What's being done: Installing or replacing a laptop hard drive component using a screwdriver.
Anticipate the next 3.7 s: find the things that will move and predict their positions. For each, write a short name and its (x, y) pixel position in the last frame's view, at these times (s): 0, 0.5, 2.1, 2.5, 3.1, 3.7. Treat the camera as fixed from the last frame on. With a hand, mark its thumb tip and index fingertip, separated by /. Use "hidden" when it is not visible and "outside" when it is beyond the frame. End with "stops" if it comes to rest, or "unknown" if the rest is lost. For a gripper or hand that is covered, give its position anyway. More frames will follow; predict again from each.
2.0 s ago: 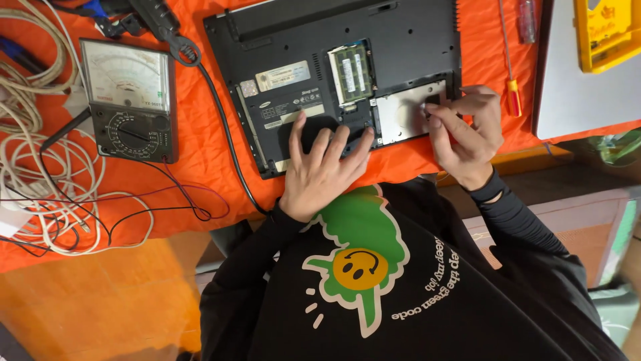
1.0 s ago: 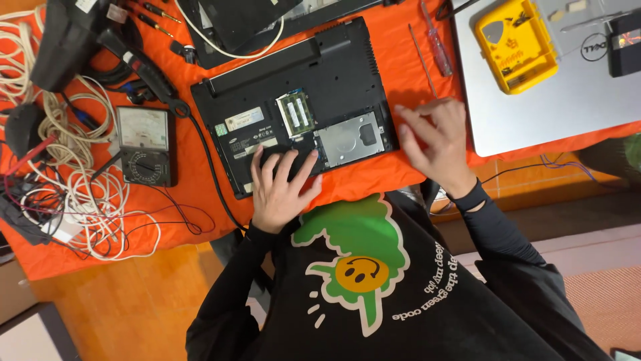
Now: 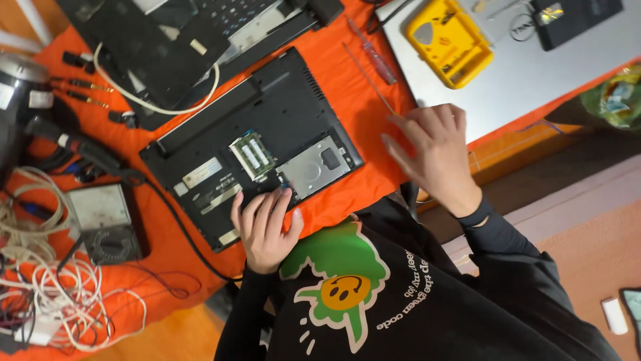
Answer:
red and yellow screwdriver: (382, 97) (383, 103) hidden (536, 54) (507, 64) (496, 74)
left hand: (296, 206)/(286, 189) (291, 199)/(285, 187) (309, 204)/(282, 186) (308, 200)/(282, 181) (309, 205)/(279, 187) (306, 210)/(277, 191)
right hand: (386, 142)/(387, 119) (404, 132)/(414, 119) unknown

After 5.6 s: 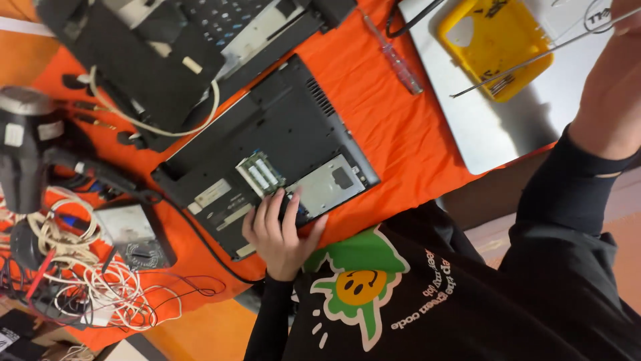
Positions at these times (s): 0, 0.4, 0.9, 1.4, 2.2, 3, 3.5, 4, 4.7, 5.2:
red and yellow screwdriver: hidden (487, 113) (414, 166) (410, 168) (407, 173) (400, 181) (396, 190) (370, 219) (339, 256) (320, 230)
small black screw: hidden (372, 164) (343, 201) (343, 204) (343, 207) (338, 210) (337, 214) (330, 231) hidden hidden
left hand: (323, 215)/(294, 195) (313, 227)/(264, 220) (317, 228)/(267, 214) (320, 226)/(269, 211) (322, 224)/(270, 210) (323, 224)/(271, 209) (322, 224)/(271, 209) (321, 225)/(269, 211) (323, 230)/(273, 203) (310, 248)/(274, 226)

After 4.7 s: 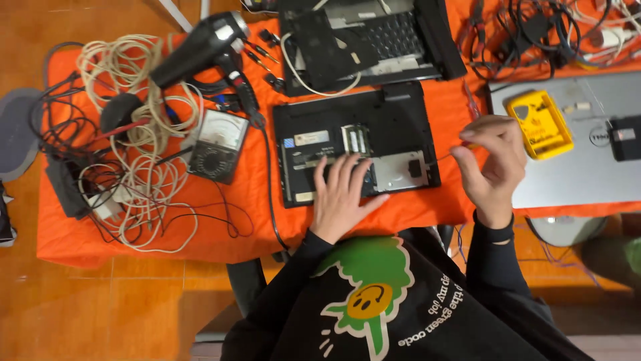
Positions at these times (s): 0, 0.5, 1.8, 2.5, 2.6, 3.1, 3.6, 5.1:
red and yellow screwdriver: (458, 148) (441, 139) (489, 147) (488, 146) (492, 145) (488, 138) (476, 131) (482, 138)
left hand: (387, 195)/(361, 157) (374, 202)/(360, 169) (386, 184)/(366, 154) (395, 181)/(373, 148) (396, 182)/(373, 149) (393, 180)/(370, 145) stops
right hand: (453, 143)/(466, 132) (445, 125)/(458, 119) (489, 153)/(492, 141) (480, 146)/(488, 135) (491, 140)/(493, 127) (488, 131)/(500, 118) (498, 125)/(498, 108) (486, 129)/(506, 112)

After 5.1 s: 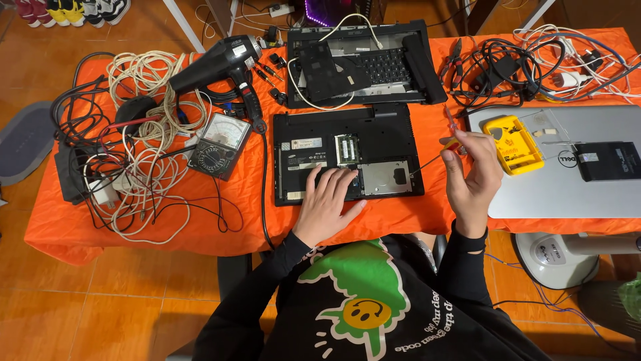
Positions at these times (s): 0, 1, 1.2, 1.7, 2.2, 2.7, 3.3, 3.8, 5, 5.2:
red and yellow screwdriver: (439, 155) (440, 155) (440, 156) (439, 157) (439, 155) (439, 157) (438, 159) (439, 158) (434, 155) (424, 156)
right hand: (442, 148)/(456, 132) (448, 151)/(451, 135) (442, 152)/(451, 136) (448, 152)/(452, 135) (451, 149)/(452, 134) (441, 153)/(452, 136) (444, 153)/(453, 140) (449, 153)/(457, 137) (436, 147)/(444, 132) (429, 151)/(431, 139)

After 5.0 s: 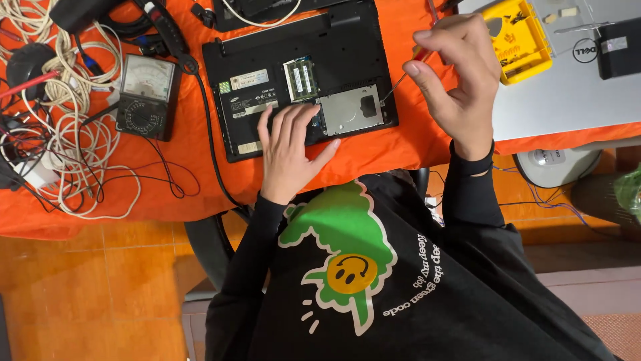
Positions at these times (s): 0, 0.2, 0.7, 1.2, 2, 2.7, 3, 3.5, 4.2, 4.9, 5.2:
red and yellow screwdriver: (409, 72) (395, 77) (397, 85) (404, 82) (407, 72) (408, 72) (409, 73) (413, 77) (410, 77) (407, 77) (405, 76)
left hand: (335, 141)/(314, 108) (342, 144)/(312, 104) (345, 149)/(306, 104) (345, 151)/(305, 107) (340, 144)/(302, 110) (312, 129)/(289, 101) (310, 132)/(286, 98) (313, 135)/(289, 101) (325, 129)/(305, 106) (350, 138)/(321, 102) (351, 138)/(308, 101)
right hand: (412, 59)/(420, 35) (402, 67)/(402, 49) (395, 79)/(402, 58) (404, 77)/(407, 54) (410, 58)/(412, 33) (406, 62)/(414, 39) (409, 66)/(414, 42) (413, 66)/(416, 44) (402, 70)/(414, 41) (403, 68)/(411, 41) (403, 65)/(410, 37)

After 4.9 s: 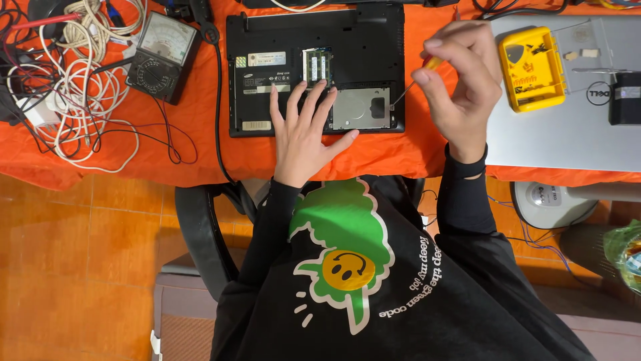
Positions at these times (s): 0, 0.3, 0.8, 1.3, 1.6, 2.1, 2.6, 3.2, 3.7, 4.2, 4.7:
red and yellow screwdriver: (419, 76) (417, 75) (417, 73) (428, 70) (428, 70) (426, 77) (429, 76) (409, 85) (418, 78) (430, 68) (428, 68)
left hand: (355, 131)/(332, 91) (355, 131)/(319, 87) (353, 128)/(318, 87) (334, 128)/(323, 82) (327, 129)/(321, 82) (330, 128)/(319, 82) (339, 131)/(329, 87) (337, 130)/(325, 90) (336, 129)/(320, 86) (350, 131)/(317, 85) (349, 128)/(315, 81)
right hand: (416, 66)/(428, 40) (416, 64)/(429, 37) (418, 60)/(433, 31) (433, 60)/(439, 30) (434, 59)/(441, 28) (421, 66)/(436, 40) (426, 68)/(436, 40) (412, 69)/(416, 48) (423, 67)/(431, 40) (426, 64)/(434, 32) (431, 59)/(437, 24)

